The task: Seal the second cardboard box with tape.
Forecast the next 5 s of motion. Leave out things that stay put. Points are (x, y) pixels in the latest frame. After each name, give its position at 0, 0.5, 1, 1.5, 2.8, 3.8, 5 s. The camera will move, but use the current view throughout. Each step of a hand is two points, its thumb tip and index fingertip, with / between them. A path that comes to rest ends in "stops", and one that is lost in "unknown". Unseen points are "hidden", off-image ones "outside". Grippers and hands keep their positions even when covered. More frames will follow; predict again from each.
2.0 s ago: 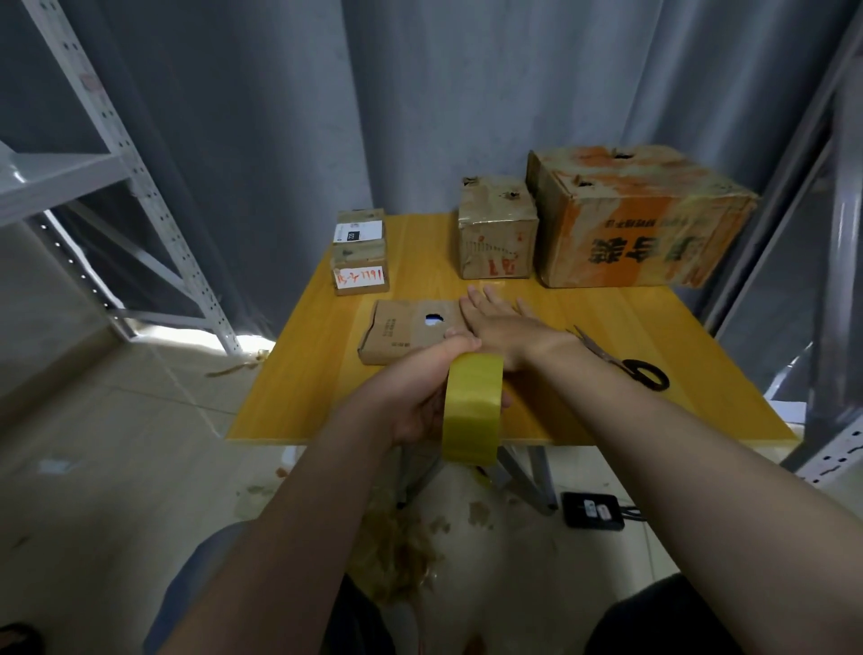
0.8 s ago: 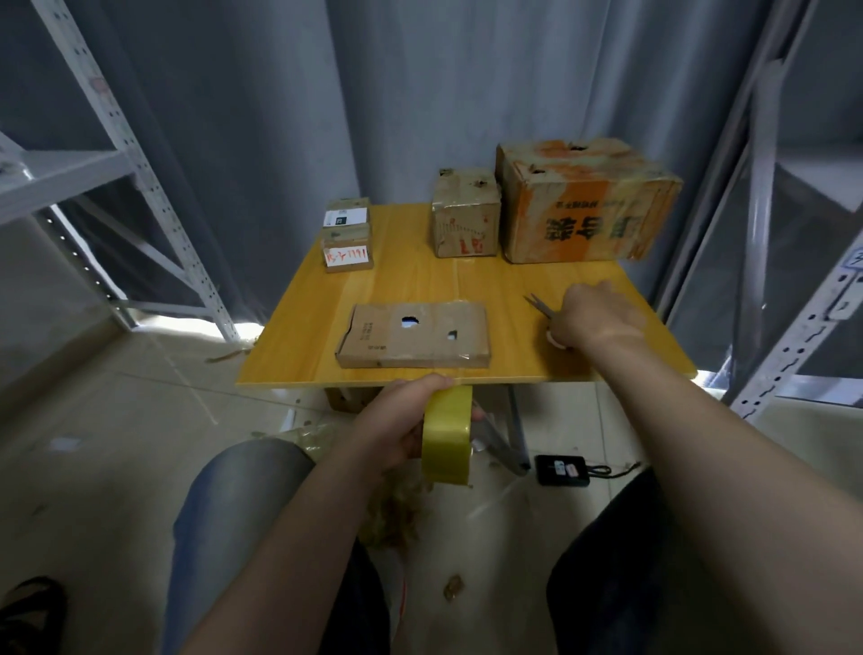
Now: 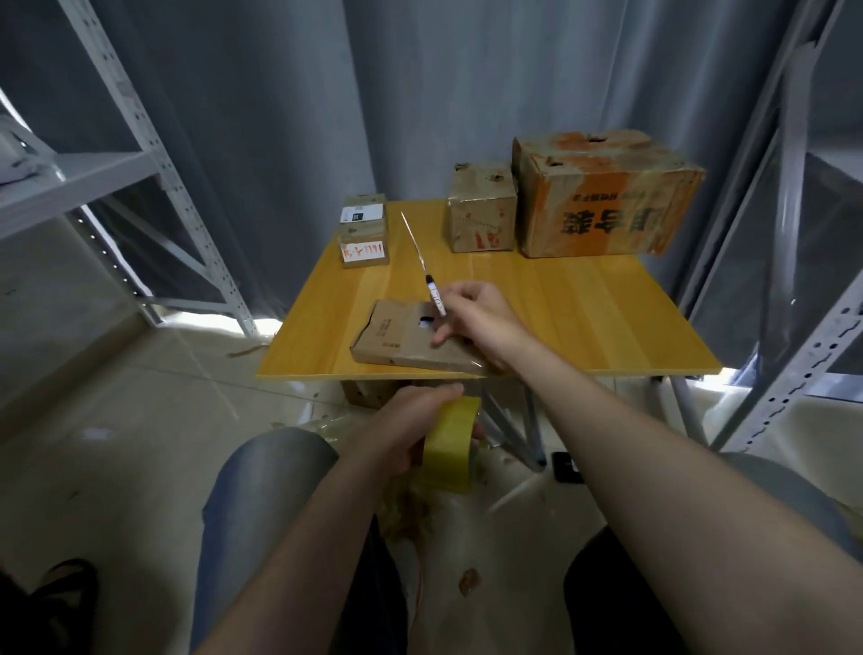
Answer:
yellow tape roll: (449, 443) (450, 451) (452, 448) (450, 447) (445, 459) (473, 488) (468, 490)
black-handled scissors: (430, 282) (436, 301) (563, 397) (524, 391) (512, 410) (563, 348) (563, 348)
left hand: (461, 385)/(469, 406) (459, 393)/(463, 406) (457, 394)/(462, 410) (458, 394)/(465, 410) (456, 406)/(457, 415) (497, 421)/(504, 434) (496, 430)/(500, 445)
right hand: (433, 294)/(428, 303) (423, 324)/(436, 322) (578, 425)/(585, 419) (528, 414)/(546, 407) (516, 428)/(538, 423) (431, 340)/(441, 310) (418, 355)/(429, 313)

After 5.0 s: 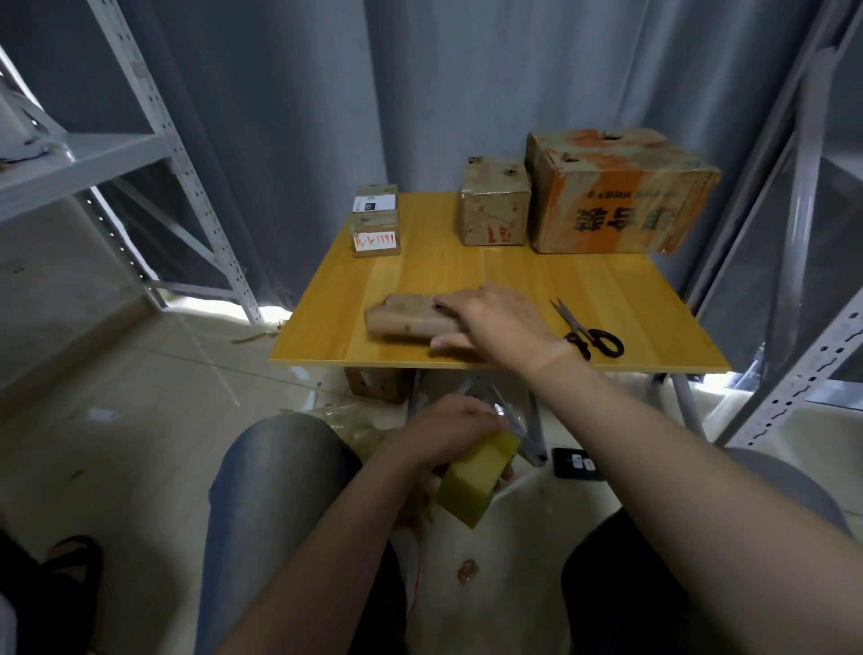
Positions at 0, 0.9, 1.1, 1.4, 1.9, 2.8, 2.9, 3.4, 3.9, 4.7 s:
yellow tape roll: (477, 477) (474, 397) (479, 403) (465, 457) (473, 440) (468, 445) (468, 446) (474, 443) (483, 455) (474, 431)
flat brown cardboard box with holes: (434, 320) (445, 330) stops
left hand: (506, 420)/(510, 434) (497, 345)/(443, 319) (490, 355)/(484, 352) (494, 385)/(493, 396) (483, 373)/(494, 405) (485, 384)/(492, 418) (487, 387)/(493, 419) (492, 396)/(486, 401) (508, 410)/(464, 381) (443, 355)/(461, 312)
right hand: (431, 344)/(442, 303) (465, 321)/(469, 328) (476, 303)/(479, 313) (484, 263)/(489, 279) (481, 272)/(489, 284) (469, 290)/(482, 280) (468, 295)/(484, 308) (485, 275)/(507, 286) (464, 391)/(474, 428) (466, 382)/(471, 401)

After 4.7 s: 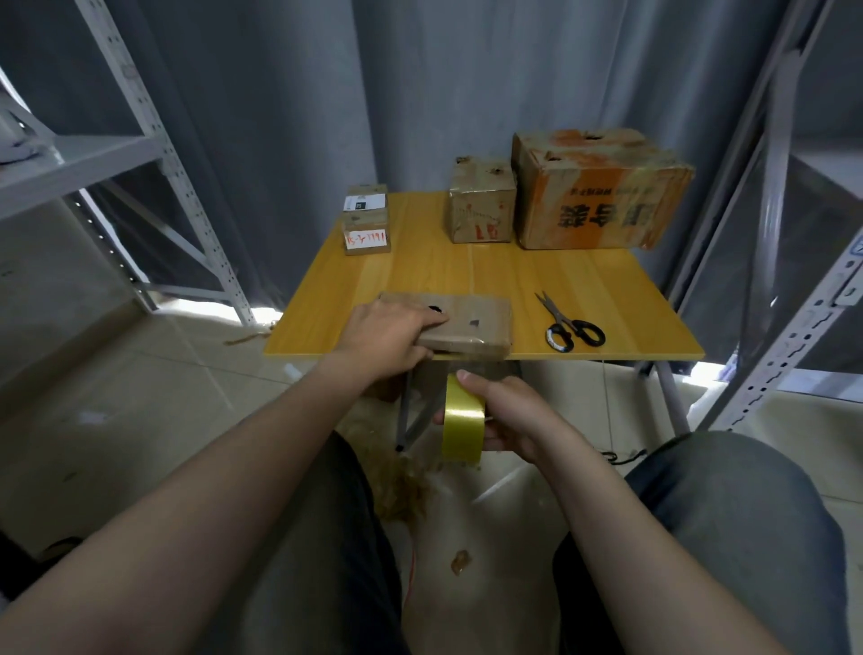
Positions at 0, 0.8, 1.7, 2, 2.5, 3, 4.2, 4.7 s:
yellow tape roll: (464, 419) (459, 293) (461, 313) (460, 303) (455, 296) (462, 347) (460, 392) (473, 292)
flat brown cardboard box with holes: (438, 324) (418, 288) (422, 284) (420, 295) (418, 309) (416, 321) (417, 326) (405, 303)
left hand: (433, 347)/(450, 306) (422, 261)/(421, 233) (428, 328)/(418, 238) (433, 335)/(418, 250) (433, 337)/(421, 309) (431, 343)/(422, 288) (403, 374)/(423, 306) (429, 306)/(431, 279)
right hand: (455, 372)/(460, 390) (453, 255)/(444, 273) (451, 270)/(446, 294) (453, 294)/(447, 297) (453, 265)/(445, 288) (465, 299)/(452, 329) (458, 355)/(447, 376) (479, 248)/(461, 269)

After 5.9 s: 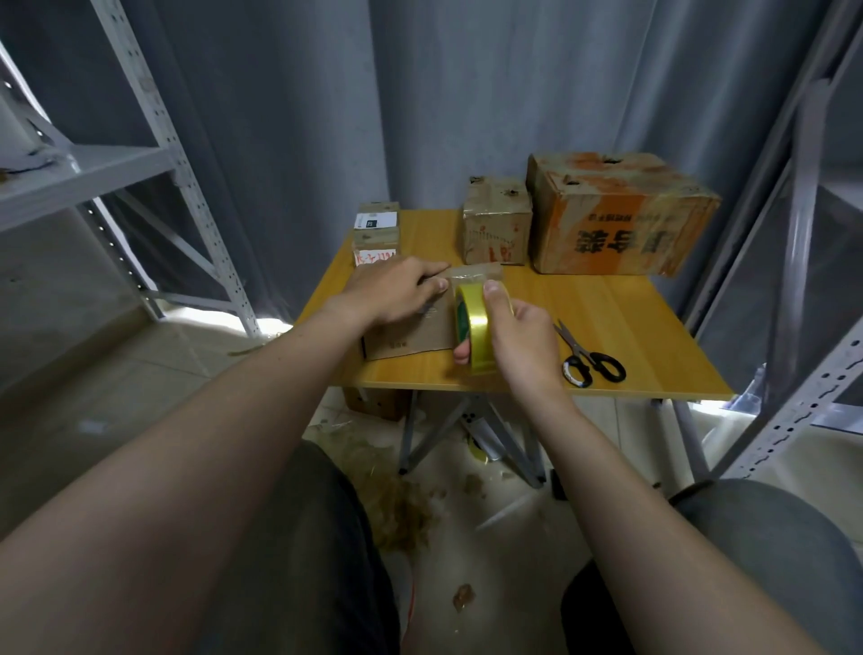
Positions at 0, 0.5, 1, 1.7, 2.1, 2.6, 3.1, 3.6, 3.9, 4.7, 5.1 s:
yellow tape roll: (477, 327) (486, 344) (476, 329) (474, 309) (481, 359) (464, 413) (463, 445) (460, 451) (462, 450) (456, 452) (455, 450)
flat brown cardboard box with holes: (429, 313) (430, 313) (432, 309) (426, 325) (427, 327) (424, 349) stops
left hand: (445, 277)/(448, 262) (445, 273)/(448, 262) (440, 277)/(439, 263) (450, 354)/(438, 293) (450, 357)/(438, 296) (435, 380)/(436, 313) (431, 384)/(434, 315) (442, 377)/(431, 338) (454, 400)/(446, 429) (472, 400)/(464, 397) (472, 400)/(464, 399)
right hand: (492, 279)/(468, 315) (492, 305)/(471, 329) (473, 301)/(463, 307) (485, 273)/(464, 298) (494, 304)/(471, 346) (456, 376)/(444, 396) (463, 409)/(449, 430) (461, 421)/(448, 437) (463, 415)/(451, 442) (585, 356)/(605, 364) (572, 360)/(607, 366)

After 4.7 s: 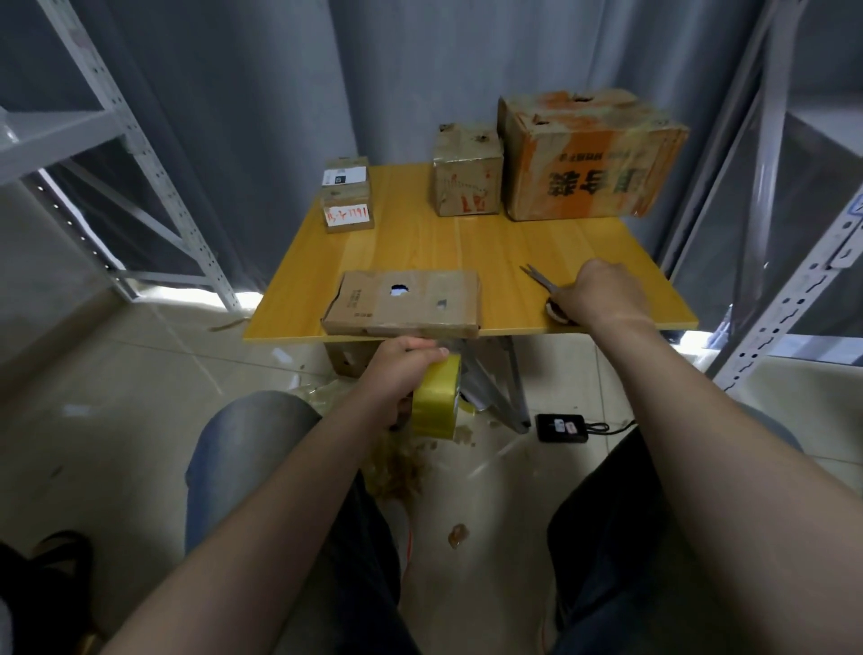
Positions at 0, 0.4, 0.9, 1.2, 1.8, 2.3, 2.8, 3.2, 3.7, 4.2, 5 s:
black-handled scissors: (557, 292) (553, 293) (389, 250) (390, 252) (389, 250) (456, 328) (532, 363) (501, 354) (498, 354) (496, 356) (487, 359)
left hand: (449, 345)/(442, 343) (449, 346)/(442, 346) (445, 351)/(447, 351) (448, 352)/(447, 363) (450, 349)/(449, 376) (446, 362)/(453, 370) stops
right hand: (558, 296)/(577, 301) (545, 300)/(578, 303) (394, 262)/(386, 270) (395, 262)/(390, 263) (397, 261)/(393, 259) (457, 356)/(464, 356) (541, 396)/(545, 384) (501, 382)/(513, 373) (501, 383)/(516, 371) (497, 384)/(514, 377) (486, 383)/(505, 375)

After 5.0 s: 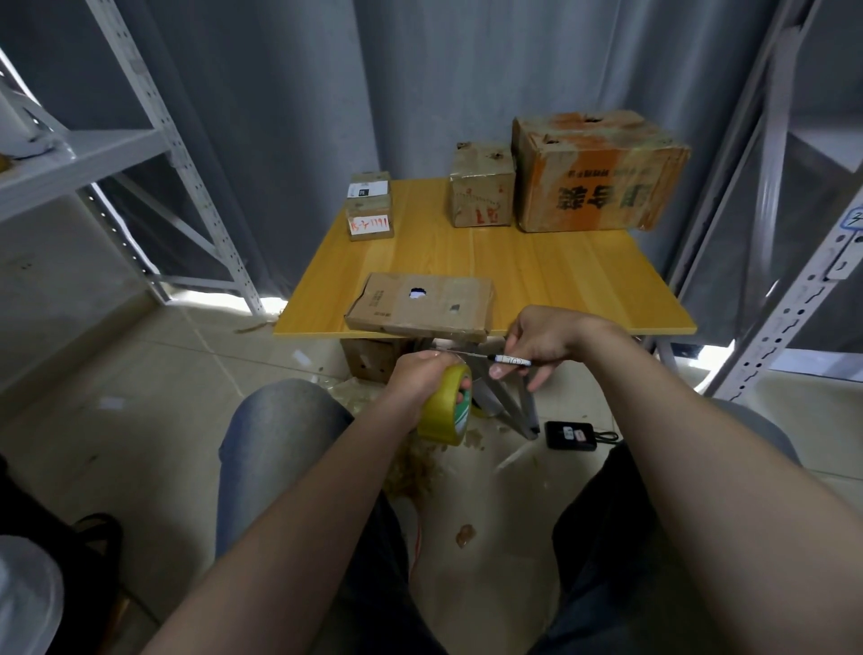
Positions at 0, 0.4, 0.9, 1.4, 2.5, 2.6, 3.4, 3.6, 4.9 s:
yellow tape roll: (445, 404) (455, 432) (480, 392) (458, 258) (470, 198) (470, 200) (511, 196) (544, 212) (577, 227)
black-handled scissors: (495, 358) (486, 371) (508, 255) (539, 302) stops
flat brown cardboard box with holes: (421, 305) (421, 305) (421, 305) (421, 305) (421, 305) (421, 305) (421, 305) (421, 305) (488, 229)
left hand: (455, 359)/(462, 365) (476, 381)/(477, 389) (502, 342)/(514, 351) (465, 236)/(472, 214) (459, 167)/(467, 156) (455, 167)/(467, 161) (482, 160)/(506, 159) (512, 181)/(510, 170) (524, 241)/(474, 181)
right hand: (493, 378)/(511, 372) (489, 391)/(508, 385) (489, 263)/(514, 263) (498, 222)/(503, 234) (478, 174)/(478, 171) (475, 176)/(474, 174) (513, 189)/(541, 156) (534, 207)/(563, 162) (538, 134)/(514, 175)

